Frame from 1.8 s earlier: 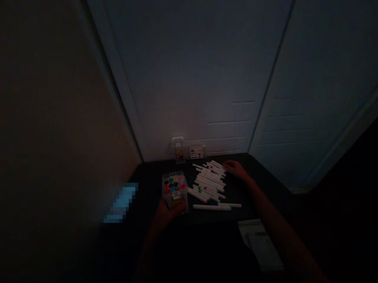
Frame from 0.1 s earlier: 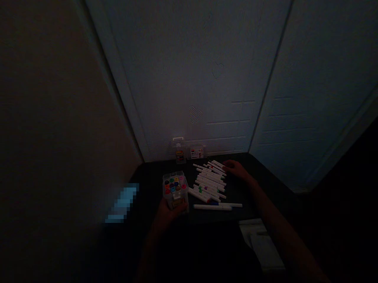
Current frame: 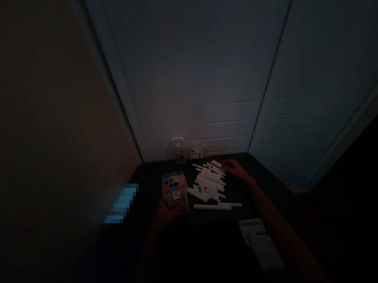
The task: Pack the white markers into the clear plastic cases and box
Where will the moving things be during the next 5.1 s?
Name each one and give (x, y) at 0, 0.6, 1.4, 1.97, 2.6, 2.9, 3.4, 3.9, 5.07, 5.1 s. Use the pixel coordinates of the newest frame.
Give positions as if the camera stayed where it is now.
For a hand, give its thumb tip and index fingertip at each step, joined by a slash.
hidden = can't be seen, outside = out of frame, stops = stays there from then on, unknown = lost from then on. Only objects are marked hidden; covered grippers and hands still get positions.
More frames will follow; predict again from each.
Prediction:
white marker with green cap: hidden hidden hidden (212, 167) (221, 161) (221, 161) (224, 163) (223, 162) (205, 154) (205, 153)
right hand: (222, 167)/(221, 164) (215, 168)/(213, 168) (215, 175)/(217, 174) (215, 170)/(215, 168) (221, 161)/(223, 160) (221, 160)/(224, 160) (224, 157)/(228, 161) (223, 158)/(227, 162) (204, 152)/(207, 151) (204, 150)/(206, 148)

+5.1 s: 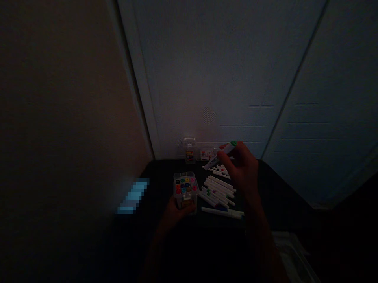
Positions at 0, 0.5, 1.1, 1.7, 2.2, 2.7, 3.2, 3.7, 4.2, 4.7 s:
white marker with green cap: (220, 156) (221, 156) (225, 153) (217, 162) (205, 167) (188, 174) (189, 175) hidden hidden hidden
right hand: (219, 153)/(221, 151) (233, 155)/(238, 156) (225, 160)/(225, 155) (210, 160)/(200, 161) (196, 169)/(192, 165) (185, 178)/(184, 178) (189, 180)/(185, 168) (192, 180)/(190, 183) (193, 177)/(190, 173) (196, 169)/(191, 167)

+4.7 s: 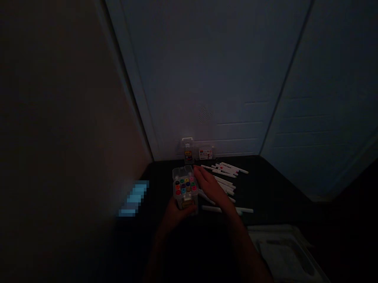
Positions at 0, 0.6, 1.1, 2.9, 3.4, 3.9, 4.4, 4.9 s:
right hand: (195, 169)/(190, 167) (196, 167)/(192, 163) (193, 179)/(190, 176) (189, 201)/(178, 183) (189, 199)/(178, 185) (190, 199)/(179, 185) (192, 197)/(178, 184) (186, 199)/(178, 184)

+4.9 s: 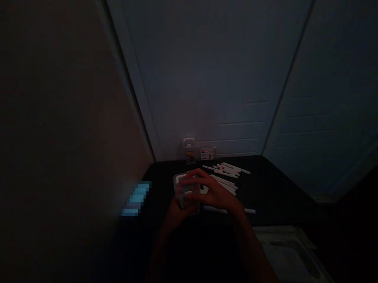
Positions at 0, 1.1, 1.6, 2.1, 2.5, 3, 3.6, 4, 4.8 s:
clear plastic case full of markers: (187, 193) (187, 193) (188, 193) (188, 193) (188, 187) (184, 179) (177, 157) (179, 152) (179, 149)
left hand: (196, 204)/(191, 193) (197, 205)/(190, 193) (196, 206)/(189, 193) (196, 205)/(189, 193) (195, 200)/(184, 186) (188, 189)/(180, 180) (180, 164)/(174, 159) (179, 163)/(175, 161) (197, 150)/(195, 136)
right hand: (188, 199)/(180, 184) (187, 199)/(180, 185) (187, 197)/(181, 185) (187, 197)/(185, 175) (187, 201)/(192, 164) (197, 188)/(195, 173) (201, 188)/(199, 179) (203, 188)/(200, 178) (206, 182)/(203, 176)

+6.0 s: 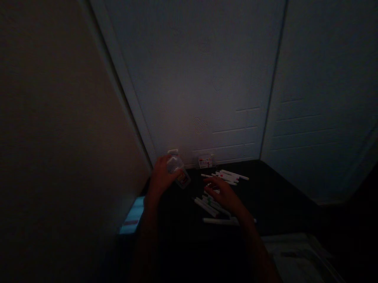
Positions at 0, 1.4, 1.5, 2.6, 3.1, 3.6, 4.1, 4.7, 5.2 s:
clear plastic case with white handle: (178, 171) (176, 196) (176, 196) (182, 201) (184, 203) stops
white marker with light blue cap: (223, 222) (223, 222) (223, 222) (223, 222) (223, 222) (221, 222) (221, 221) (208, 200) (204, 182)
left hand: (179, 169)/(173, 157) (187, 203)/(180, 197) (187, 203)/(180, 196) (192, 214)/(185, 201) stops
right hand: (206, 188)/(203, 182) (179, 201)/(179, 202) (180, 201)/(181, 203) (189, 172)/(183, 176) (191, 181)/(188, 181) (212, 223)/(210, 214) (212, 225)/(208, 220) (219, 191)/(215, 188) (223, 172)/(222, 168)

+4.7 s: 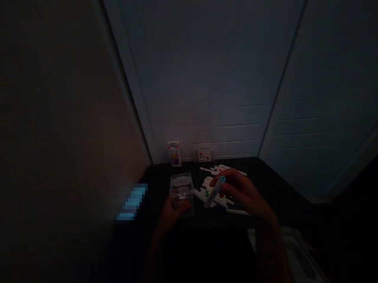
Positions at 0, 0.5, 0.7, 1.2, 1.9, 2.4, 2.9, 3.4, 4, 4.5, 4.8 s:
white marker with light blue cap: (215, 192) (211, 173) (209, 170) (215, 158) (199, 167) (189, 178) (190, 184) stops
right hand: (221, 184)/(217, 181) (226, 166)/(225, 162) (226, 160)/(226, 158) (217, 164)/(220, 165) (191, 172)/(190, 167) (187, 183)/(185, 176) (188, 183)/(185, 177) (195, 174)/(191, 172) (207, 200)/(206, 198) (198, 198)/(199, 195) (198, 191)/(199, 192)

